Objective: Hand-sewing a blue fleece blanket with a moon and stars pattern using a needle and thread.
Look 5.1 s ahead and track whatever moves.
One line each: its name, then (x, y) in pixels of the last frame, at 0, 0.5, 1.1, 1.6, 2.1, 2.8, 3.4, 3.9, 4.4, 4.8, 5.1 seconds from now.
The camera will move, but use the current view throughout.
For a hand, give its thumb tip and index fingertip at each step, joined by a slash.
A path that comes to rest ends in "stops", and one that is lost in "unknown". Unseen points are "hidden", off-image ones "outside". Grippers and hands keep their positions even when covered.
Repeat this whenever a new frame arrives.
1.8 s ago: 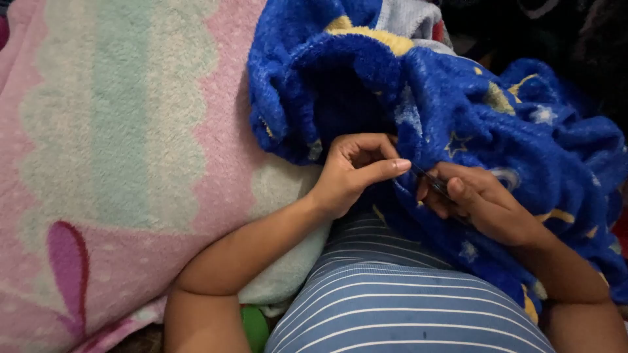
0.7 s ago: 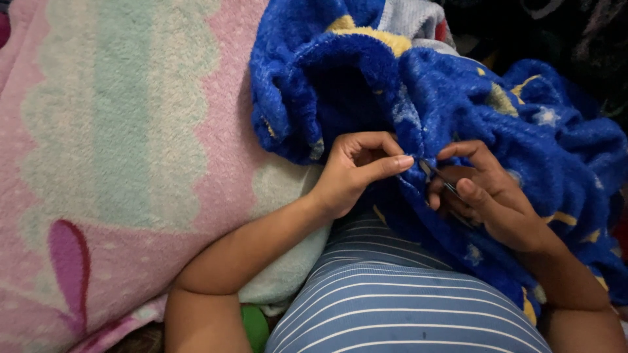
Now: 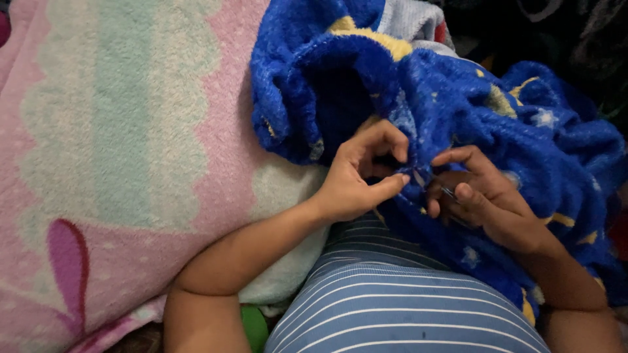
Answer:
small metal thread snips: (446, 191) (474, 216) (467, 233) (472, 212) (475, 183) (457, 194) (458, 199) (449, 198) stops
left hand: (408, 175)/(400, 159) (410, 173)/(400, 183) (433, 185)/(419, 179) (421, 183)/(420, 176) (424, 187)/(415, 186) (424, 178)/(414, 177) (421, 180)/(413, 175) (421, 184)/(415, 178) (426, 188)/(417, 184) stops
right hand: (461, 186)/(435, 165) (413, 248)/(442, 196) (449, 201)/(441, 191) (441, 204)/(436, 187) (453, 181)/(451, 153) (474, 194)/(422, 189) (472, 201)/(438, 205) (460, 201)/(433, 205) (459, 203)/(433, 202) (466, 198)/(431, 197) (462, 201)/(432, 184)

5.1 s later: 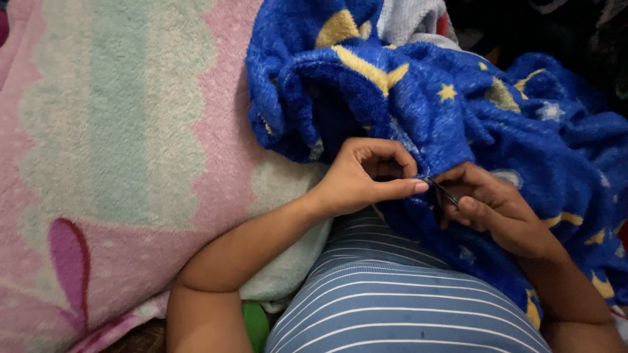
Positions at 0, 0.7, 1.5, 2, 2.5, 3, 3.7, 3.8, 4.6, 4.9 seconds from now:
blue fleece blanket with moons and stars: (444, 126) (442, 129) (448, 136) (448, 136) (441, 130) (442, 128) (442, 130) (442, 130) (444, 102) (444, 102)
small metal thread snips: (448, 196) (443, 194) (481, 207) (481, 202) (507, 211) (453, 194) (449, 190) (448, 189) (483, 211) (507, 194)
left hand: (425, 188)/(410, 182) (426, 191)/(411, 187) (433, 221)/(418, 208) (431, 209)/(419, 210) (427, 183)/(415, 187) (422, 173)/(409, 178) (421, 175)/(411, 176) (415, 179)/(417, 179) (359, 157)/(356, 145) (319, 143)/(317, 140)
right hand: (463, 199)/(432, 181) (452, 196)/(437, 189) (435, 225)/(452, 192) (441, 206)/(459, 199) (555, 213)/(468, 199) (466, 191)/(432, 180) (461, 188)/(435, 176) (462, 186)/(440, 178) (512, 200)/(479, 189) (535, 187)/(504, 161)

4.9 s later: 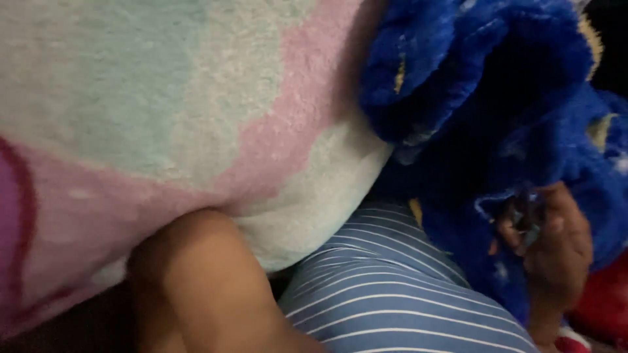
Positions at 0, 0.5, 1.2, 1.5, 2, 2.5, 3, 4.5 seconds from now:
blue fleece blanket with moons and stars: (515, 132) (515, 132) (447, 153) (451, 154) (451, 155) (454, 153) (456, 152) (461, 159)
small metal thread snips: (528, 221) (516, 226) (466, 218) (467, 224) (489, 222) (480, 233) (474, 239) (462, 231)
left hand: (329, 154)/(326, 150) (413, 227)/(388, 228) (437, 210)/(432, 186) (416, 195)/(417, 173) (432, 197)/(427, 198) (436, 204)/(421, 195) (434, 207)/(423, 189) (441, 213)/(441, 204)
right hand: (561, 218)/(522, 188) (544, 219)/(505, 190) (494, 205)/(441, 187) (490, 207)/(441, 192) (517, 209)/(454, 182) (506, 216)/(444, 203) (499, 244)/(438, 197) (473, 224)/(438, 232)

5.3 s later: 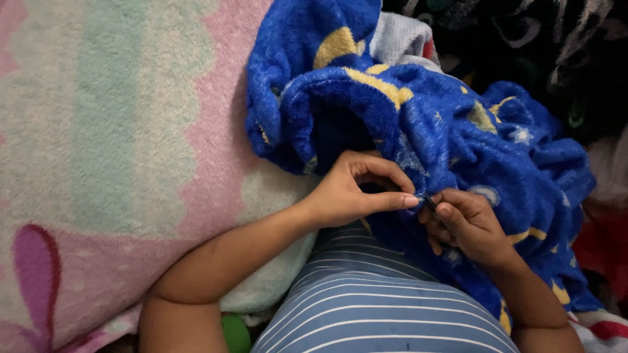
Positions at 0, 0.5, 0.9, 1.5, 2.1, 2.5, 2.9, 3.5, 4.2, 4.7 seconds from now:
small metal thread snips: (435, 211) (473, 208) (465, 215) (462, 220) (443, 241) (432, 221) (430, 217) stops
left hand: (416, 204)/(418, 191) (418, 216)/(415, 211) (430, 233)/(421, 210) (416, 219)/(415, 217) (415, 199)/(401, 204) (412, 200)/(403, 202) (415, 201)/(407, 202) (417, 205)/(410, 204) (416, 203)/(409, 200) (414, 199)/(409, 194)
right hand: (440, 207)/(427, 220) (440, 222)/(463, 222) (422, 210)/(439, 211) (418, 217)/(432, 216) (442, 252)/(410, 233) (443, 222)/(419, 217) (442, 221)/(422, 215) (442, 216)/(422, 212) (443, 214)/(418, 193) (442, 215)/(419, 196)

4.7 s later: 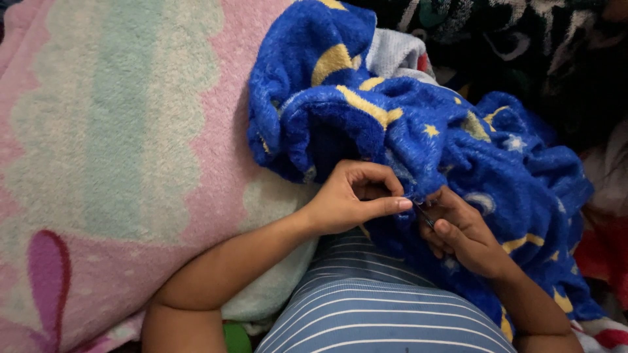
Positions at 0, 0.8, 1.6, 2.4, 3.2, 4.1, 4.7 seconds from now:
small metal thread snips: (428, 220) (434, 234) (437, 231) (437, 228) (433, 227) (433, 225) (465, 231)
left hand: (409, 205)/(405, 201) (412, 208)/(406, 203) (413, 208)/(409, 204) (414, 216)/(411, 209) (413, 217)/(413, 212) (414, 225)/(414, 219) (416, 232)/(416, 226)
right hand: (439, 222)/(416, 203) (444, 230)/(417, 226) (444, 226)/(422, 224) (446, 225)/(425, 220) (442, 228)/(427, 223) (434, 227)/(430, 241) (417, 229)/(441, 217)

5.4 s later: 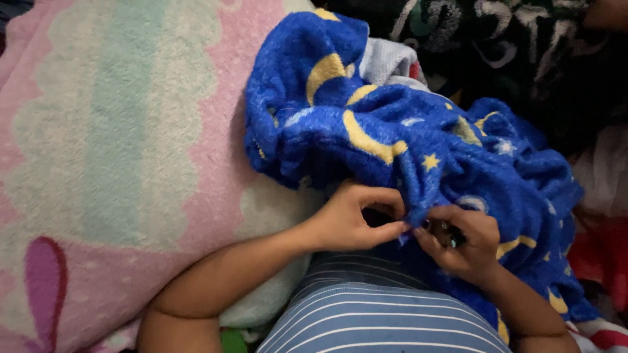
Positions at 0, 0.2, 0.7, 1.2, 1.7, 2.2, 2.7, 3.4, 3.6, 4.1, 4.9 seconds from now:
small metal thread snips: (446, 234) (445, 232) (454, 223) (427, 233) (424, 222) (426, 224) (425, 225) (432, 232) (457, 226) (453, 234) (447, 233)
left hand: (409, 227)/(406, 223) (412, 228)/(406, 227) (406, 227)/(403, 227) (404, 207)/(390, 214) (402, 203)/(393, 204) (401, 206)/(400, 200) (403, 213)/(403, 206) (403, 217)/(403, 210) (409, 231)/(408, 223) (416, 241)/(404, 238) (411, 226)/(406, 228)
right hand: (416, 229)/(426, 216) (416, 228)/(426, 220) (419, 222)/(428, 219) (441, 242)/(406, 216) (437, 225)/(412, 201) (434, 225)/(414, 201) (433, 227)/(417, 205) (437, 237)/(422, 210) (423, 230)/(441, 202) (419, 224)/(428, 220) (415, 222)/(423, 218)

